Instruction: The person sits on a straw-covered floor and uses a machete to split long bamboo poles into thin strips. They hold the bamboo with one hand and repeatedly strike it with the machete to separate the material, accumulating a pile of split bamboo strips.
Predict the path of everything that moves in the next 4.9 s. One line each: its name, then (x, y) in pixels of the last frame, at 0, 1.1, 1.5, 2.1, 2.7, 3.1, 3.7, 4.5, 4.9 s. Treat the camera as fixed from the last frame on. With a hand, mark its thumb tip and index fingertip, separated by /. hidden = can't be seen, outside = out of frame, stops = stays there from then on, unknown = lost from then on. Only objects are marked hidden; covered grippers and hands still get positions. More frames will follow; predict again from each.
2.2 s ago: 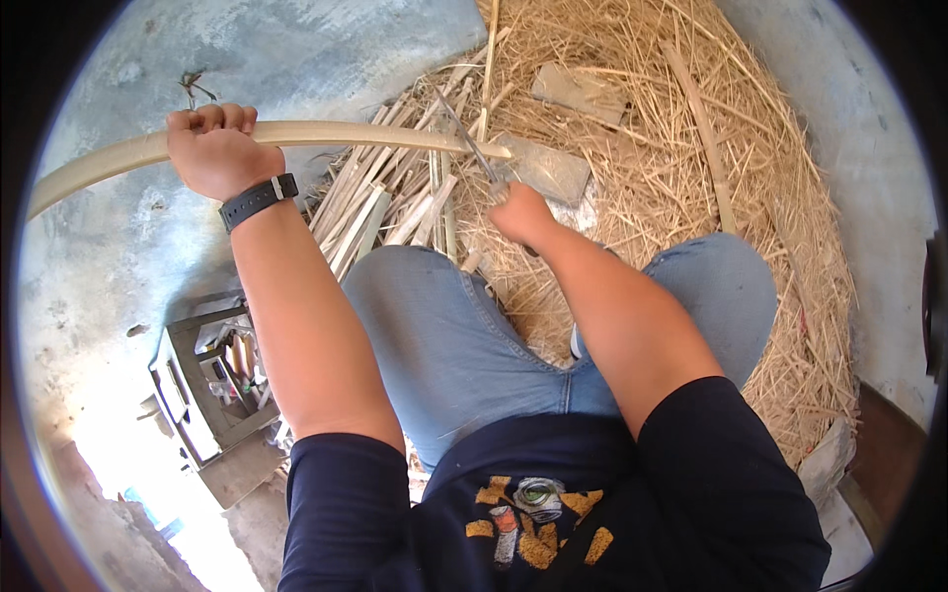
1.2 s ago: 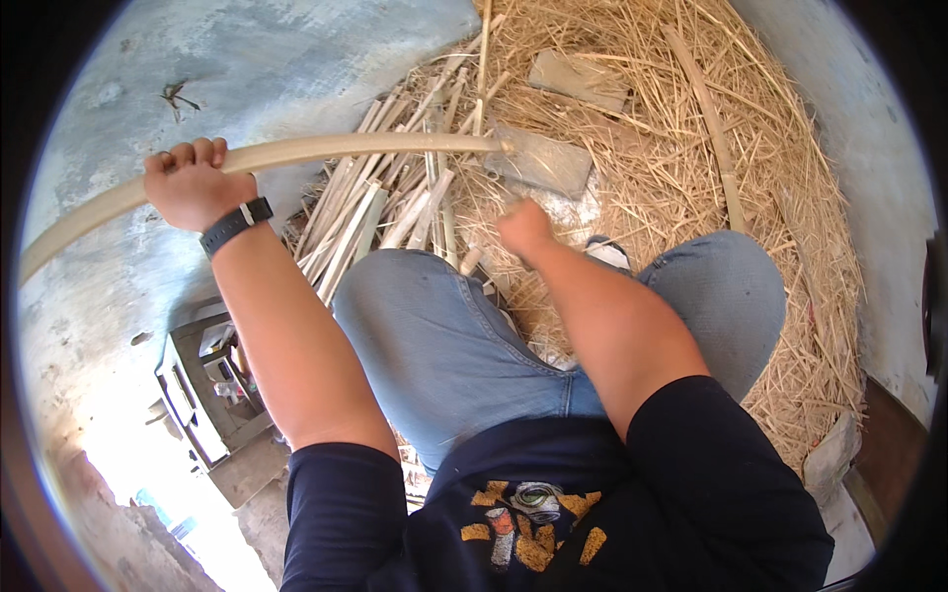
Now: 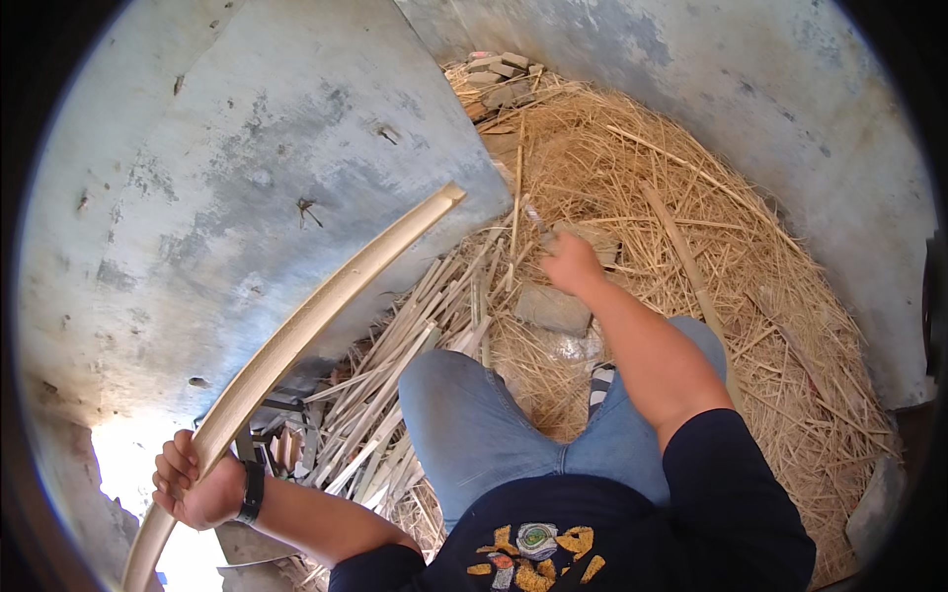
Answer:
long split bamboo strip: (259, 373) (262, 386) (279, 377) (278, 377) (261, 379) (287, 275) (340, 219) (328, 219) (331, 209)
machete: (536, 221) (409, 290) (421, 269) (460, 237) (538, 170) (523, 166) (554, 155) (507, 177) (454, 240)
left hand: (155, 486)/(174, 489) (154, 475)/(177, 478) (159, 473)/(184, 473) (151, 490)/(173, 496) (177, 423)/(204, 431) (293, 254)/(321, 255) (331, 213)/(336, 185) (305, 221)/(347, 214) (308, 210)/(352, 204)
right hand: (545, 260)/(548, 241) (512, 306)/(502, 284) (517, 306)/(508, 286) (533, 275)/(530, 254) (554, 243)/(557, 231) (556, 241)/(558, 223) (571, 222)/(572, 211) (547, 248)/(547, 236) (515, 304)/(515, 272)

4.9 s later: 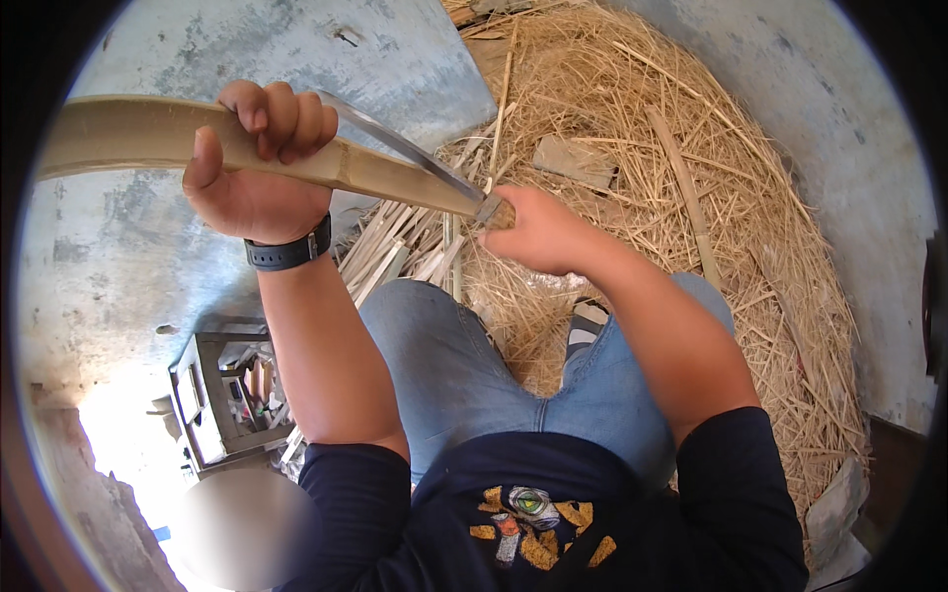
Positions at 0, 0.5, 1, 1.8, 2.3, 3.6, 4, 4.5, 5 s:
long split bamboo strip: (222, 139) (233, 162) (210, 194) (236, 163) (222, 184) (226, 191) (220, 205) (213, 207) (221, 184)
machete: (415, 154) (442, 175) (406, 195) (472, 196) (468, 208) (427, 208) (435, 216) (420, 213) (412, 199)
left hand: (192, 147)/(251, 126) (189, 164)/(235, 143) (185, 188)/(213, 176) (191, 159)/(231, 143) (190, 176)/(220, 167) (184, 183)/(216, 174) (185, 196)/(211, 191) (182, 201)/(209, 195) (183, 181)/(212, 175)
right hand: (488, 237)/(491, 195) (473, 261)/(478, 240) (453, 269)/(463, 233) (489, 264)/(495, 247) (488, 265)/(493, 251) (469, 274)/(473, 260) (466, 278)/(474, 265) (469, 275)/(470, 262) (453, 275)/(461, 251)

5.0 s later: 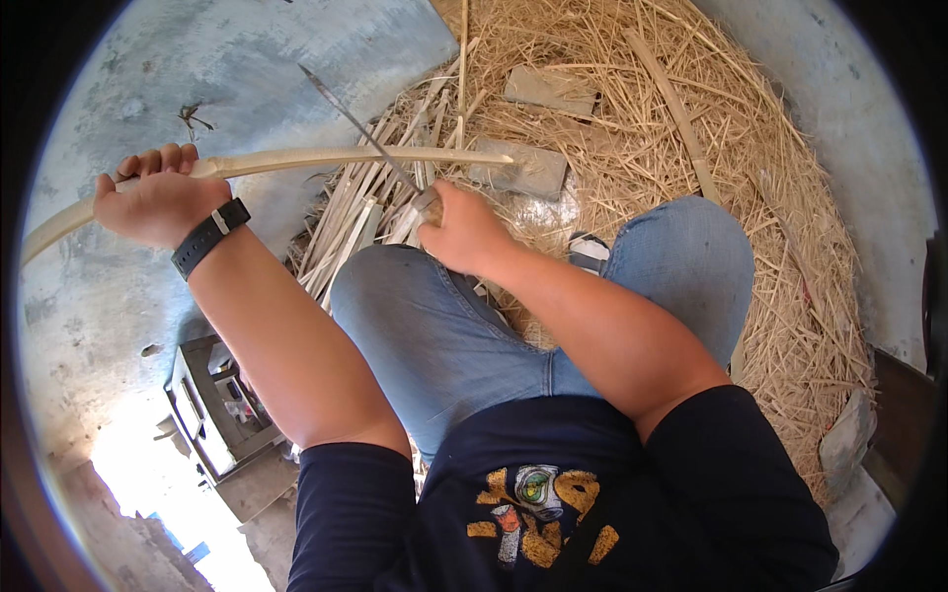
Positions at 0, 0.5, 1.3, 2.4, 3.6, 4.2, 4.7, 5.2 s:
long split bamboo strip: (148, 178) (147, 169) (151, 184) (144, 168) (144, 159) (150, 140) (146, 147) (146, 175)
machete: (376, 145) (375, 144) (422, 160) (364, 141) (435, 150) (348, 140) (380, 131) (354, 150)
left hand: (107, 188)/(136, 170) (106, 177)/(138, 158) (111, 184)/(140, 169) (107, 170)/(141, 151) (116, 142)/(140, 141) (117, 121)/(144, 118) (115, 124)/(139, 121) (116, 156)/(138, 154)
right hand: (435, 223)/(440, 195) (440, 223)/(442, 197) (431, 221)/(430, 200) (424, 219)/(431, 190) (454, 210)/(462, 195) (423, 218)/(426, 186) (432, 216)/(440, 185) (423, 222)/(422, 196)

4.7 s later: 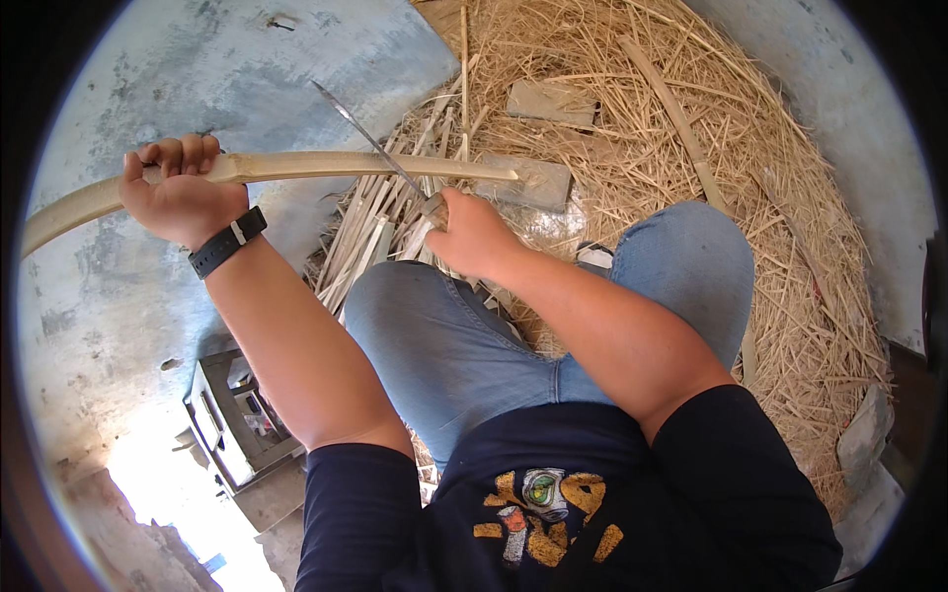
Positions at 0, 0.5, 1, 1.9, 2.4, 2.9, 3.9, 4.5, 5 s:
long split bamboo strip: (166, 179) (167, 204) (166, 192) (159, 193) (158, 207) (167, 203) (166, 201) (164, 205) (164, 209)
machete: (385, 155) (362, 175) (411, 166) (444, 164) (427, 157) (391, 163) (416, 156) (409, 155) (424, 157)
left hand: (135, 158)/(158, 156) (138, 186)/(159, 185) (136, 175)/(158, 173) (138, 167)/(159, 168) (139, 184)/(158, 182) (141, 183)/(163, 182) (144, 190)/(152, 180) (146, 195)/(154, 183) (147, 196)/(156, 189)
right hand: (438, 235)/(446, 204) (430, 241)/(428, 216) (453, 226)/(460, 208) (461, 219)/(470, 204) (455, 227)/(462, 204) (446, 230)/(452, 206) (459, 213)/(466, 204) (450, 220)/(448, 199) (456, 226)/(459, 205)

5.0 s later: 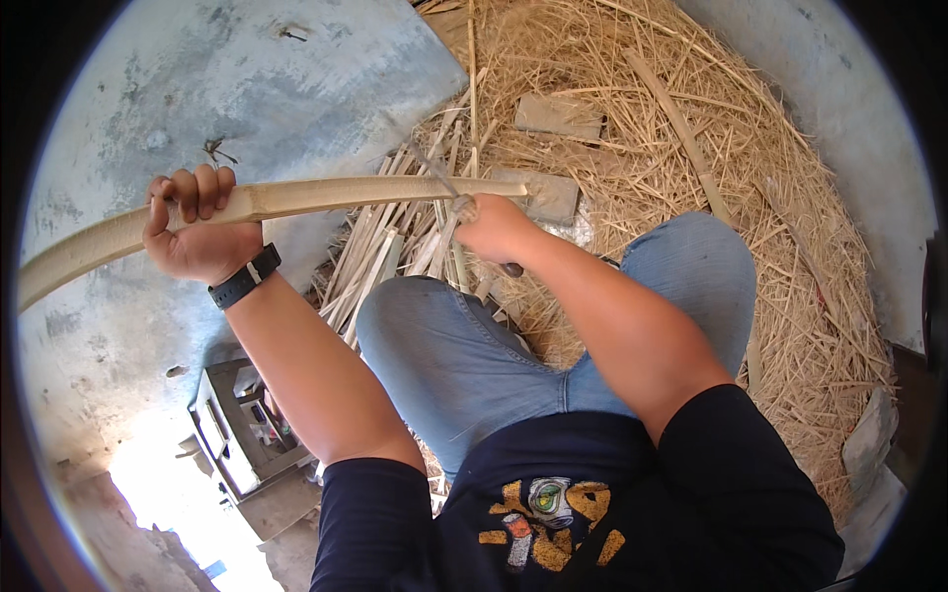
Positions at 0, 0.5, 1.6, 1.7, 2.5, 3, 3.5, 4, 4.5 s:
machete: (434, 170) (393, 167) (396, 169) (421, 175) (444, 170) (409, 169) (427, 170) (423, 183) (403, 176)
right hand: (467, 239)/(469, 219) (449, 236)/(450, 209) (452, 240)/(455, 211) (463, 236)/(467, 208) (467, 235)/(470, 208) (456, 236)/(459, 203) (463, 231)/(466, 204) (456, 244)/(460, 221) (454, 246)/(458, 226)

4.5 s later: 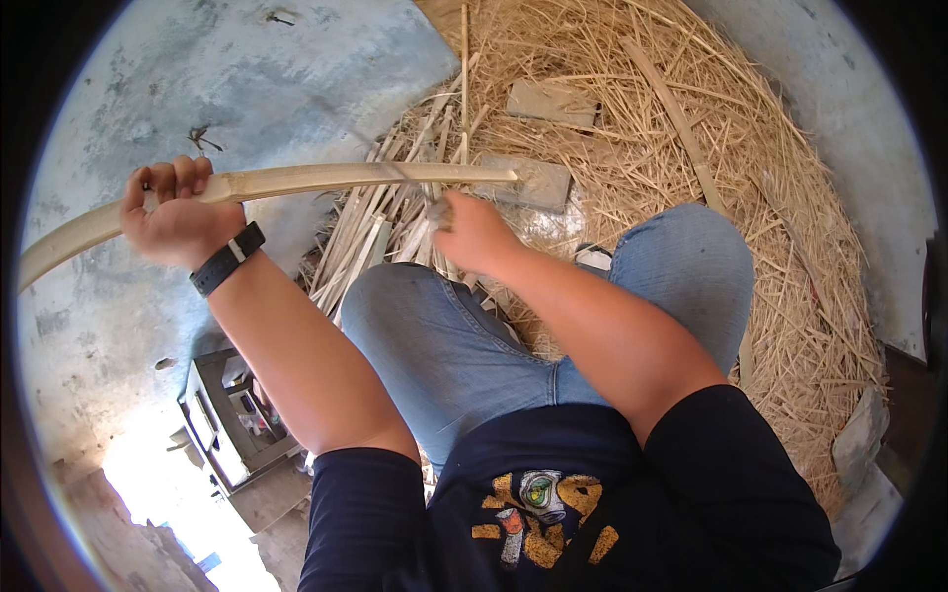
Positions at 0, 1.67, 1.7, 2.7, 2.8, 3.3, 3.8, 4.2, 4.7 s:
long split bamboo strip: (160, 203) (149, 200) (149, 202) (157, 216) (154, 212) (147, 221) (146, 198) (154, 185) (167, 199)
machete: (388, 163) (444, 151) (441, 165) (350, 168) (430, 167) (453, 167) (422, 164) (438, 145) (390, 145)
left hand: (144, 183)/(155, 179) (136, 188)/(143, 175) (136, 189)/(143, 177) (137, 204)/(144, 198) (136, 192)/(143, 183) (138, 204)/(147, 197) (134, 178)/(141, 166) (132, 169)/(142, 156) (134, 220)/(136, 200)
right hand: (441, 235)/(445, 214) (456, 219)/(456, 199) (457, 220)/(457, 199) (424, 235)/(417, 205) (454, 217)/(454, 192) (465, 221)/(470, 203) (450, 218)/(456, 199) (453, 213)/(460, 188) (474, 211)/(463, 184)

